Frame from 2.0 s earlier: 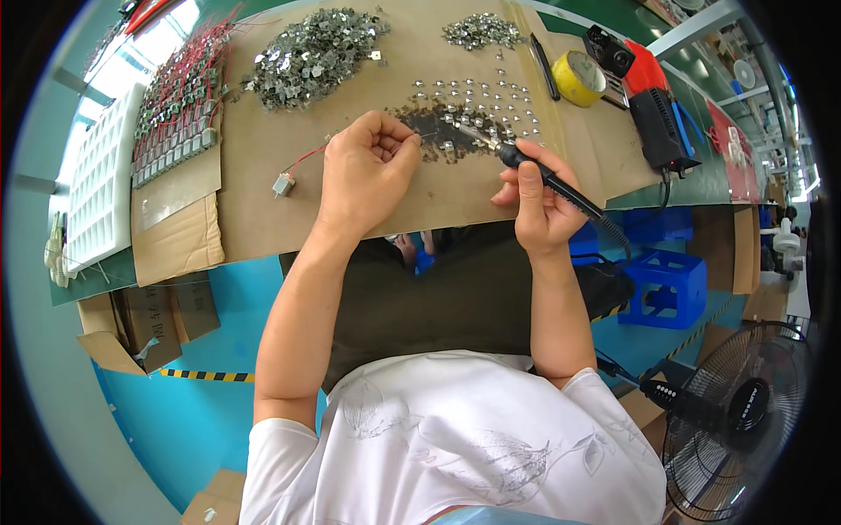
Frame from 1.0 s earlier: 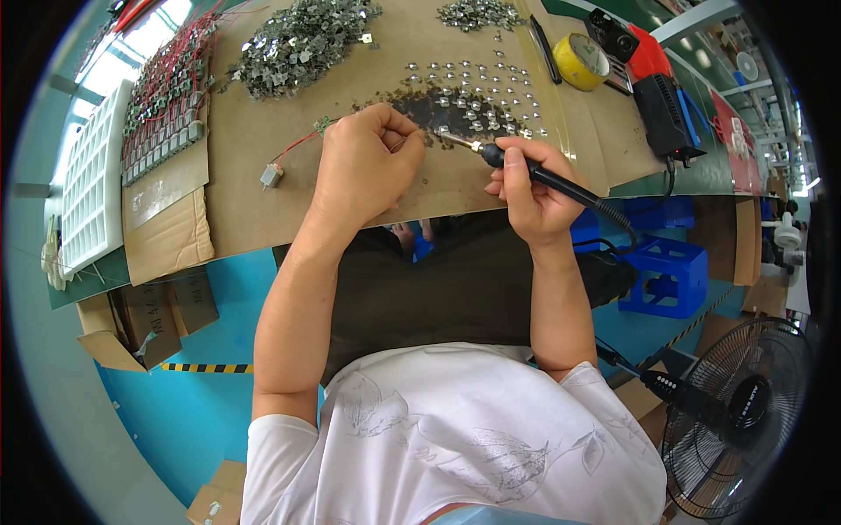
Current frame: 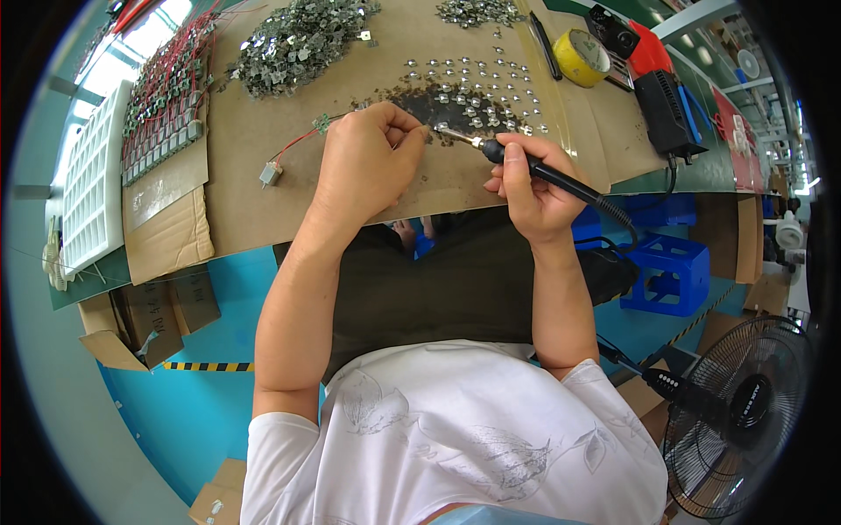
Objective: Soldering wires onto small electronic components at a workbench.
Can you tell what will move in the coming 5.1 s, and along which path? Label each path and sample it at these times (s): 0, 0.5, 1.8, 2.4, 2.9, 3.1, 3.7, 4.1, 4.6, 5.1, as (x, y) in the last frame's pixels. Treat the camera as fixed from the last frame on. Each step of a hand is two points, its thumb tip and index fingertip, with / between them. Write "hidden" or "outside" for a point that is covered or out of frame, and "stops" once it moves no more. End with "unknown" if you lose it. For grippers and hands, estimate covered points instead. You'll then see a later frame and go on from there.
black soldering iron: (513, 159) (516, 159) (515, 159) (512, 157) (512, 157) (513, 157) (512, 157) (519, 157) (597, 118) (438, 16)
grey component with green board and wires: (322, 123) (322, 123) (299, 149) (329, 131) (333, 129) (334, 128) (334, 130) (333, 130) (347, 131) (357, 127)
left hand: (419, 133)/(412, 139) (421, 130)/(414, 138) (389, 121)/(383, 114) (415, 129)/(408, 126) (419, 131)/(412, 125) (420, 128)/(411, 126) (418, 129)/(412, 126) (418, 128)/(412, 127) (427, 133)/(423, 132) (427, 137)/(424, 131)

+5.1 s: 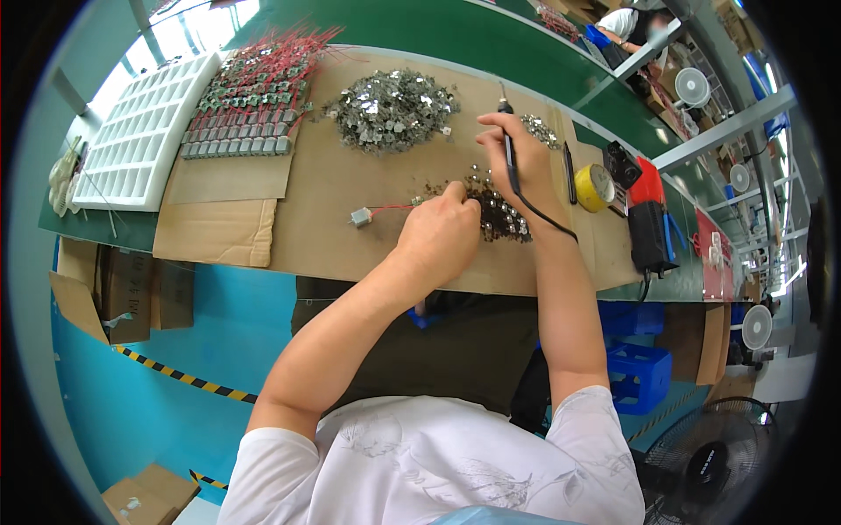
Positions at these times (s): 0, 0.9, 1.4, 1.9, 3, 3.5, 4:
black soldering iron: (507, 135) (546, 209) (536, 215) (538, 215) (507, 214) (465, 189) (471, 193)
left hand: (466, 229)/(464, 223) (466, 224)/(462, 221) (386, 221)/(371, 210) (231, 44)/(226, 47) (182, 144)/(176, 157) (415, 135)/(398, 115) unknown
right hand: (487, 136)/(485, 119) (508, 205)/(528, 185) (502, 213)/(517, 191) (504, 211)/(520, 193) (491, 223)/(491, 198) (453, 229)/(457, 198) (457, 223)/(461, 195)

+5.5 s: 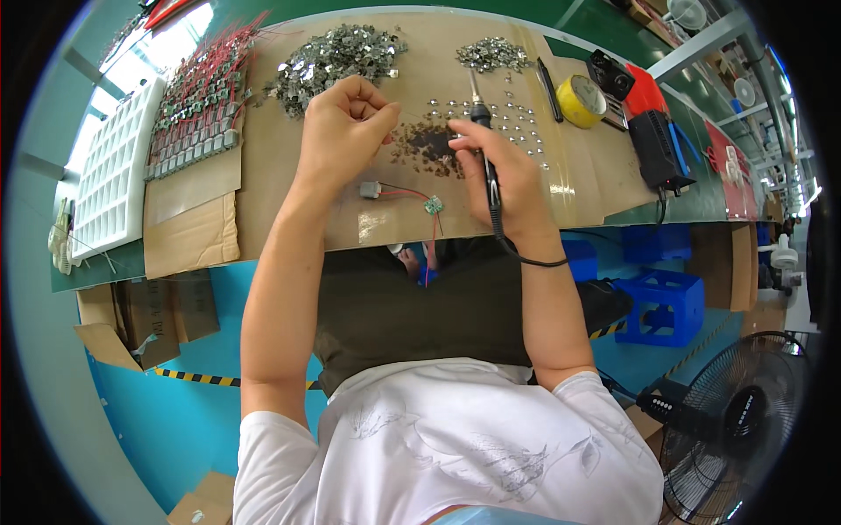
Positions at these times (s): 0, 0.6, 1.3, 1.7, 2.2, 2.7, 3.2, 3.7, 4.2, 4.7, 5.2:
black soldering iron: (485, 142) (525, 184) (511, 193) (508, 193) (506, 193) (505, 193) (512, 192) (508, 175) (500, 178) (485, 181) (514, 174)
grey component with green board and wires: (432, 205) (432, 205) (432, 205) (432, 205) (432, 205) (432, 205) (432, 205) (438, 209) (428, 198) (419, 176) (422, 187)
thin solder wire: hidden (422, 127) (431, 153) (431, 155) (432, 155) (435, 156) (426, 134) hidden hidden hidden hidden
left hand: (394, 106)/(387, 112) (408, 123)/(401, 120) (417, 154)/(409, 147) (417, 156)/(409, 148) (417, 156)/(409, 148) (419, 156)/(410, 148) (410, 136)/(404, 133) (429, 215)/(448, 200) (431, 208)/(429, 193) (426, 179)/(423, 171) (420, 163)/(413, 156)
right hand: (462, 158)/(457, 126) (521, 181)/(520, 162) (502, 185)/(502, 176) (500, 184)/(500, 176) (499, 182)/(499, 174) (498, 183)/(499, 174) (504, 185)/(506, 174) (487, 172)/(479, 151) (465, 190)/(471, 162) (453, 191)/(457, 165) (490, 184)/(501, 146)

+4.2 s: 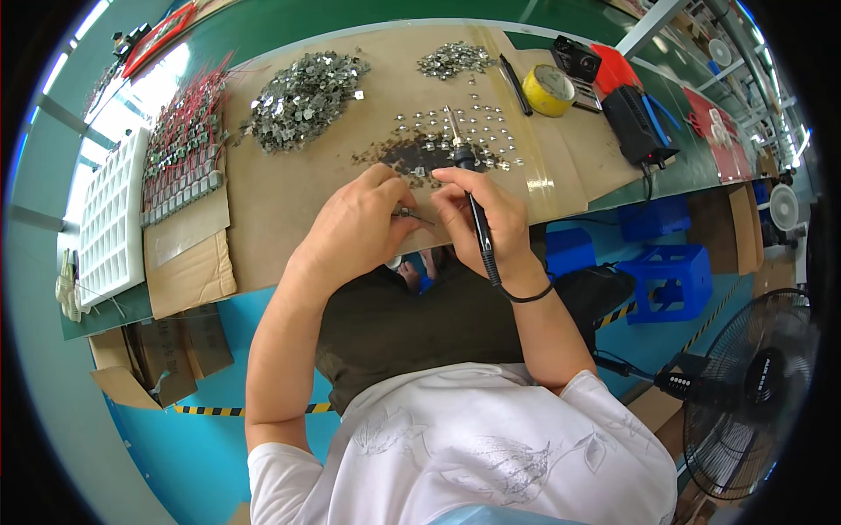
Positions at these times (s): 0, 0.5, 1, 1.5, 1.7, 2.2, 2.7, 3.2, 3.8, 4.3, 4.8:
black soldering iron: (470, 181) (457, 186) (484, 175) (481, 198) (479, 199) (477, 199) (477, 199) (478, 199) (498, 169) (479, 163) (467, 168)
grey component with green board and wires: (405, 211) (392, 191) (400, 202) (400, 192) stops
left hand: (411, 220)/(406, 206) (400, 193)/(397, 185) (395, 178)/(387, 172) stops
right hand: (439, 198)/(439, 170) (428, 201)/(426, 175) (461, 188)/(467, 149) (471, 191)/(470, 183) (470, 191)/(470, 183) (470, 191)/(468, 183) (469, 190)/(468, 182) (469, 190)/(467, 182) (484, 173)/(483, 154) (467, 166)/(456, 149) (453, 174)/(442, 153)

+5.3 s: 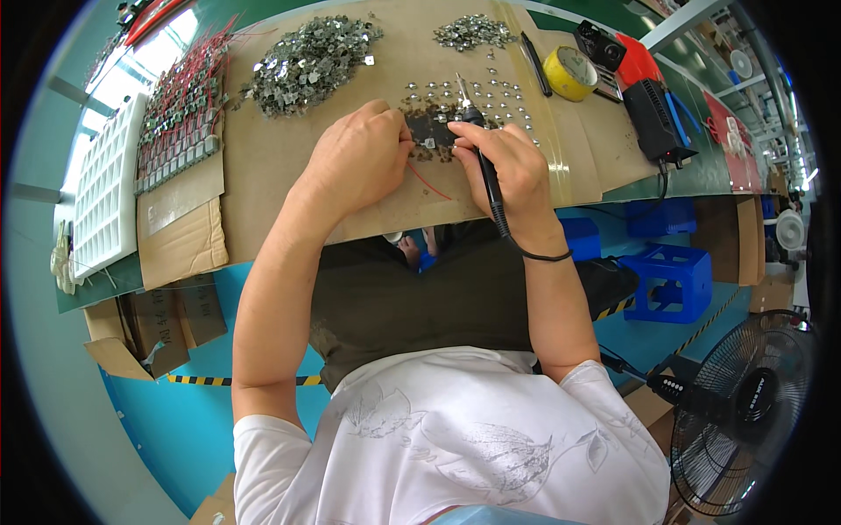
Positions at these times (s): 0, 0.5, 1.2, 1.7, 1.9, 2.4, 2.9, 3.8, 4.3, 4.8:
black soldering iron: (480, 144) (477, 144) (471, 145) (476, 144) (472, 143) (483, 137) (515, 179) (509, 180) stops
grey component with green board and wires: (410, 165) (385, 150) (350, 135) stops
thin solder wire: hidden hidden hidden (434, 153) (429, 146) (420, 138) (428, 146) stops
small square metal contact: (428, 143) (403, 129) hidden hidden hidden hidden hidden hidden hidden hidden
left hand: (402, 144)/(396, 140) (377, 131)/(370, 128) (407, 154)/(398, 156) (422, 164)/(418, 165) (411, 153)/(405, 154) (403, 143)/(398, 149) (412, 146)/(406, 151) (416, 153)/(408, 157) (417, 152)/(409, 160) (418, 151)/(414, 162)
right hand: (464, 149)/(457, 125) (462, 147)/(456, 125) (456, 154)/(446, 129) (456, 155)/(450, 129) (454, 153)/(449, 129) (468, 143)/(465, 117) (509, 167)/(506, 153) unknown

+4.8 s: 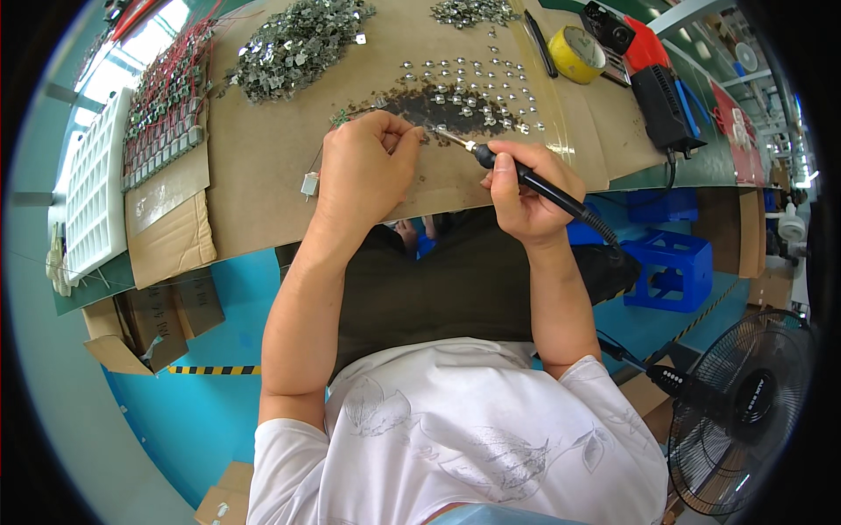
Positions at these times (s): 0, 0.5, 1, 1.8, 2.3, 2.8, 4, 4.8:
black soldering iron: (506, 167) (509, 165) (514, 161) (516, 160) (514, 158) (513, 161) (511, 158) (596, 112)
grey component with green board and wires: (340, 118) (340, 118) (391, 137) (392, 122) (391, 126) (395, 127) (328, 147) (348, 118)
left hand: (415, 133)/(410, 145) (418, 132)/(411, 144) (394, 134)/(389, 123) (395, 126)/(389, 117) (401, 127)/(395, 120) (408, 124)/(403, 120) (416, 128)/(411, 125) (416, 132)/(414, 127)
right hand: (497, 153)/(496, 145) (498, 156)/(498, 145) (507, 154)/(505, 142) (513, 148)/(506, 139) (506, 148)/(505, 142) (504, 150)/(503, 144) (502, 149)/(500, 142) (577, 84)/(586, 63)

